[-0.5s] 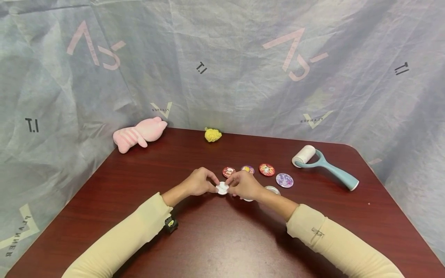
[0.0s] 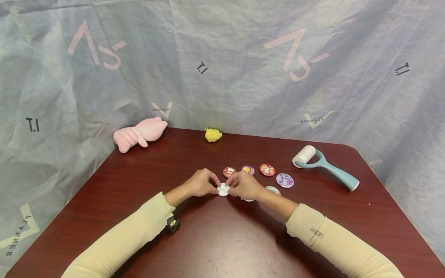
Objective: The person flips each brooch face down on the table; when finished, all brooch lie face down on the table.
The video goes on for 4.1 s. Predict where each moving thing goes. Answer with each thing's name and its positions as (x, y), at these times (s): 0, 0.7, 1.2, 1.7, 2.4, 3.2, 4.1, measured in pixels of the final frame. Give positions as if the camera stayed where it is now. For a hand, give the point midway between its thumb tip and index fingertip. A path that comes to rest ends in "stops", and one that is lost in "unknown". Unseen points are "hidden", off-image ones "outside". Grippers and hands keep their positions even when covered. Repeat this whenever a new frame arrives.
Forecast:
left hand: (222, 190) (221, 192) (222, 188) (228, 180) (238, 183) stops
right hand: (230, 190) (230, 192) (235, 188) (244, 185) (250, 181) stops

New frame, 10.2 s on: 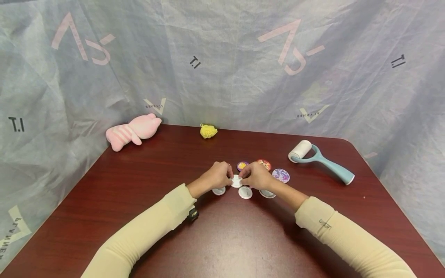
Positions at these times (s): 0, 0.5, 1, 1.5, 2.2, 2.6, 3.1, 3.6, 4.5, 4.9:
left hand: (235, 181) (235, 177) (223, 168) (221, 168) (223, 168) (223, 167) (222, 168) (222, 168) (224, 164) (225, 165)
right hand: (243, 181) (244, 177) (238, 172) (232, 168) (231, 167) (230, 168) (229, 168) (229, 169) (232, 164) (233, 166)

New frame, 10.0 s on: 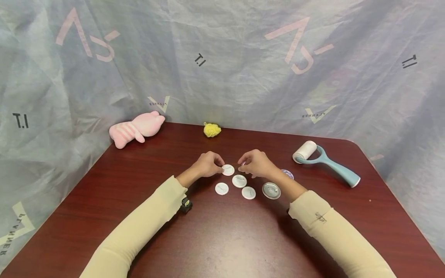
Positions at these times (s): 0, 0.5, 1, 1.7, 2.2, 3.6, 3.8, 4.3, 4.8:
left hand: (226, 168) (231, 164) (240, 165) (246, 162) (246, 165) (246, 167) (246, 166) stops
right hand: (241, 167) (246, 166) (252, 167) (255, 169) (254, 168) (252, 166) (252, 166) stops

